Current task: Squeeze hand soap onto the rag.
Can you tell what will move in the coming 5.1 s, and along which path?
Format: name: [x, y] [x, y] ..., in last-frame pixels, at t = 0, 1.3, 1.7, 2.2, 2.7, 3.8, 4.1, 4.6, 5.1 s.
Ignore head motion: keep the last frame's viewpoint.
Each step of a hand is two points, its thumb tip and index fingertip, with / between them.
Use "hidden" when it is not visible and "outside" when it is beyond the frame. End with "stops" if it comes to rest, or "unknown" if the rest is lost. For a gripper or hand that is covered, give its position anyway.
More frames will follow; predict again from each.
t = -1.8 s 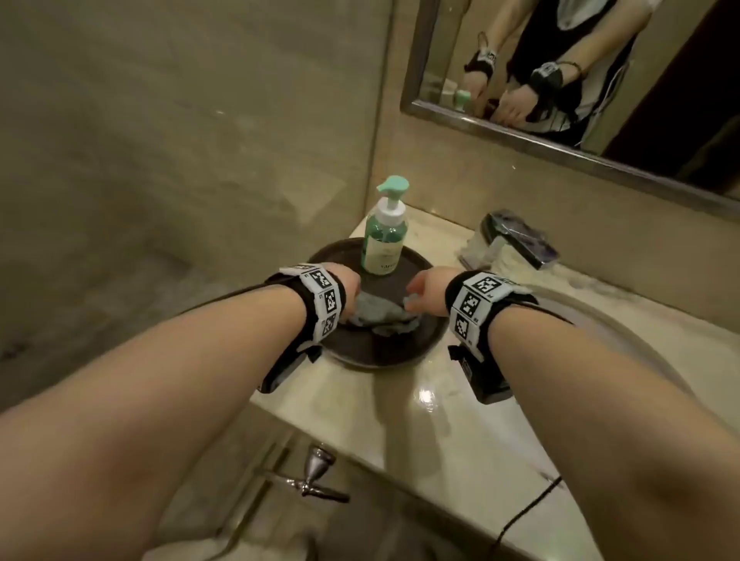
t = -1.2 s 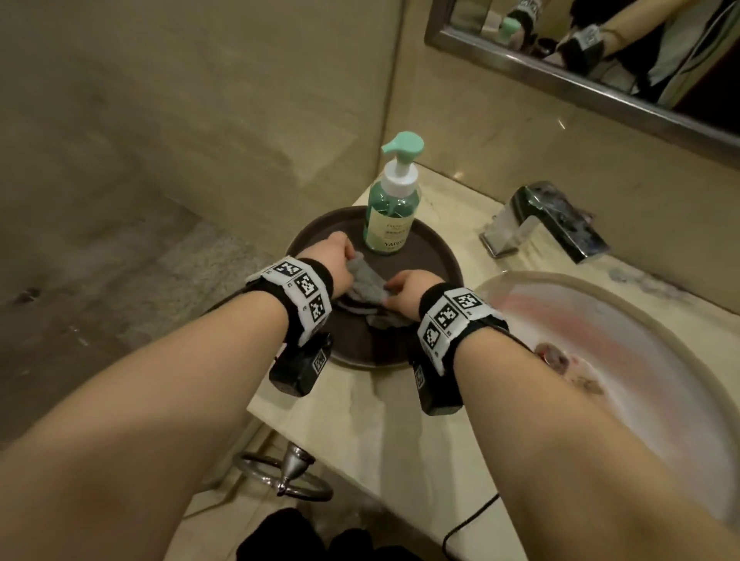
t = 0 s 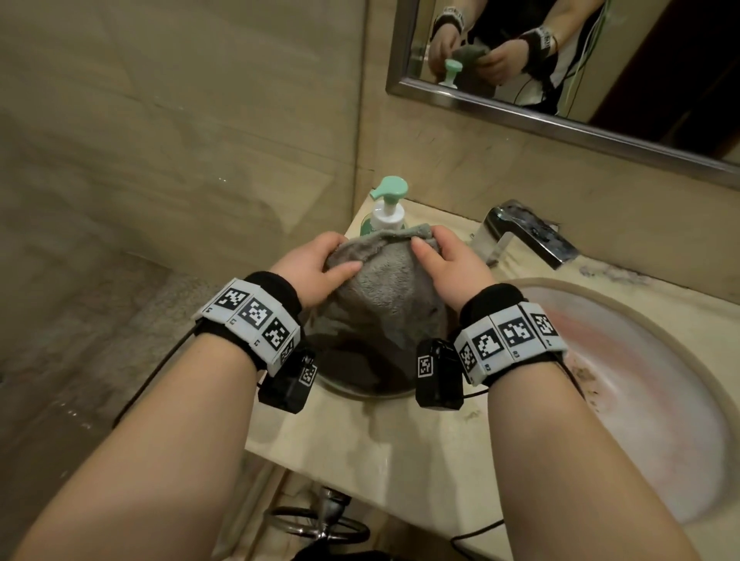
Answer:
gray and purple rag: [385, 283] [385, 277] [383, 284] [383, 275] [372, 267] [364, 265] [363, 262] [342, 219] [355, 216]
left hand: [358, 259]/[352, 249] [359, 259]/[333, 252] [328, 283]/[343, 257] [343, 239]/[327, 257] [350, 227]/[357, 242] [348, 247]/[356, 241] [365, 243]/[364, 240] [320, 204]/[328, 197] [338, 201]/[346, 194]
right hand: [412, 234]/[406, 230] [426, 226]/[427, 229] [440, 225]/[435, 225] [426, 243]/[422, 257] [399, 230]/[393, 237] [380, 239]/[379, 238] [373, 226]/[378, 231] [388, 160]/[393, 169] [392, 184]/[395, 181]

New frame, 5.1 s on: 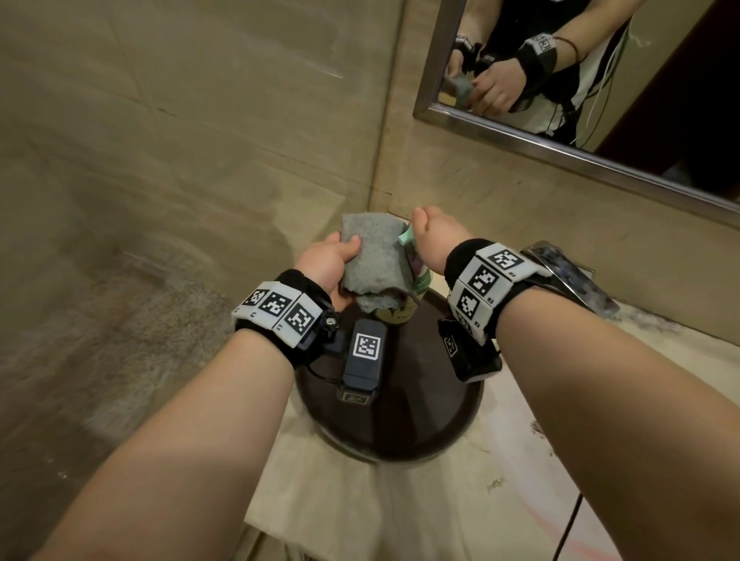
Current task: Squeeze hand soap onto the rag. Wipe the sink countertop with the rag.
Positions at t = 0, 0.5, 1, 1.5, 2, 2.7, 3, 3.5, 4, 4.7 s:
gray and purple rag: [377, 258] [377, 257] [378, 258] [377, 258] [370, 262] [365, 271] [356, 277] [393, 244] [402, 262] [408, 251]
left hand: [359, 242]/[367, 231] [361, 240]/[370, 230] [361, 241]/[372, 229] [359, 240]/[370, 228] [351, 240]/[365, 229] [341, 247]/[356, 234] [338, 244]/[358, 237] [338, 216]/[371, 223] [380, 225]/[409, 221] [384, 227]/[413, 224]
right hand: [420, 226]/[422, 220] [417, 229]/[418, 219] [415, 218]/[416, 225] [413, 232]/[413, 225] [414, 240]/[411, 225] [409, 212]/[411, 220] [389, 198]/[386, 223] [411, 198]/[412, 209] [400, 241]/[395, 230] [423, 209]/[420, 208]

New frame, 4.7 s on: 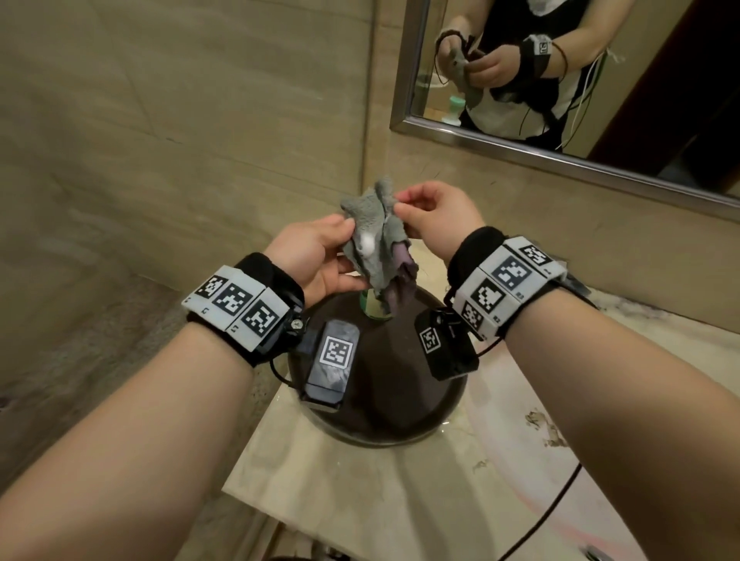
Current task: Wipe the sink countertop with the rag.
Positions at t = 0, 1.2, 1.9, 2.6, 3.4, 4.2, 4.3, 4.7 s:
gray and purple rag: [378, 243] [376, 226] [387, 238] [466, 250] [735, 244] [593, 175] [583, 177] [545, 171]
left hand: [355, 222]/[378, 218] [350, 202]/[379, 199] [373, 211]/[403, 212] [436, 218]/[440, 225] [716, 208]/outside [570, 156]/[573, 152] [561, 154]/[564, 152] [525, 165]/[530, 150]
right hand: [391, 206]/[387, 204] [390, 207]/[385, 205] [397, 240]/[392, 238] [511, 222]/[512, 219] outside [623, 159]/[617, 153] [613, 158]/[602, 152] [577, 157]/[556, 147]

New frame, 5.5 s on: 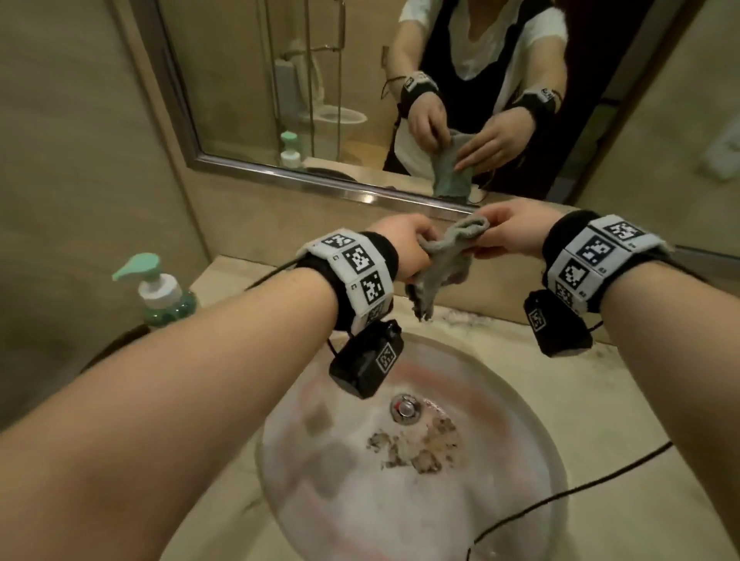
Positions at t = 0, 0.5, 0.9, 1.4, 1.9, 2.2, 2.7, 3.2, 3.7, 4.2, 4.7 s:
gray and purple rag: [445, 261] [390, 292] [387, 304] [387, 311] [397, 311] [421, 316] [445, 321] [453, 324] [469, 327] [499, 333] [494, 335]
left hand: [425, 261]/[439, 246] [385, 343]/[390, 305] [389, 324]/[384, 307] [377, 328]/[372, 296] [385, 324]/[386, 293] [408, 329]/[413, 297] [433, 324]/[437, 301] [434, 323]/[447, 301] [457, 326]/[465, 304] [495, 329]/[492, 314] [483, 335]/[488, 311]
right hand: [466, 243]/[451, 238] [426, 302]/[400, 294] [399, 317]/[390, 306] [389, 310]/[374, 294] [402, 312]/[391, 294] [427, 319]/[417, 301] [459, 328]/[444, 306] [470, 342]/[453, 308] [485, 345]/[473, 309] [513, 347]/[499, 317] [501, 342]/[493, 318]

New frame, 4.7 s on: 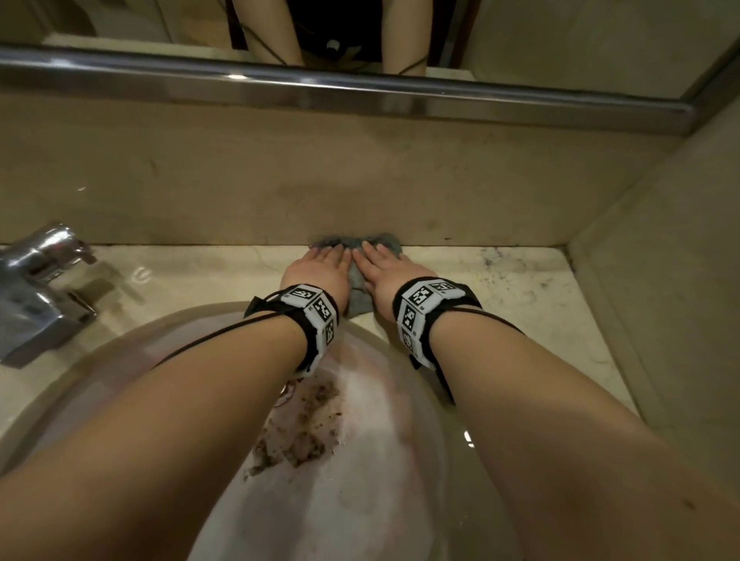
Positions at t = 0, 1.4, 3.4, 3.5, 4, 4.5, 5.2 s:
gray and purple rag: [358, 272] [479, 272] [527, 304] [524, 300] [522, 297] [527, 320] [538, 278]
left hand: [341, 276]/[346, 239] [473, 278]/[473, 242] [501, 281]/[486, 266] [501, 290]/[494, 271] [493, 273]/[491, 253] [512, 305]/[514, 282] [522, 270]/[518, 260]
right hand: [367, 280]/[357, 246] [489, 282]/[477, 248] [566, 290]/[561, 285] [551, 309]/[548, 296] [558, 287]/[550, 270] [549, 312]/[538, 306] [559, 264]/[558, 264]

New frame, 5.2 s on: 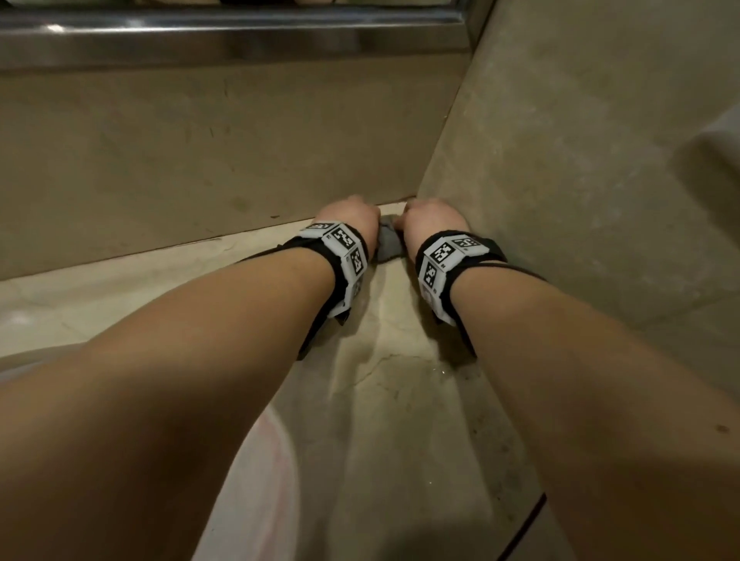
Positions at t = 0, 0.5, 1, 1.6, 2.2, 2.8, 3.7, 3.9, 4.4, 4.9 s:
gray and purple rag: [388, 238] [404, 273] [422, 313] [435, 339] [444, 363] [470, 419] [485, 452] [489, 463] [509, 507] outside

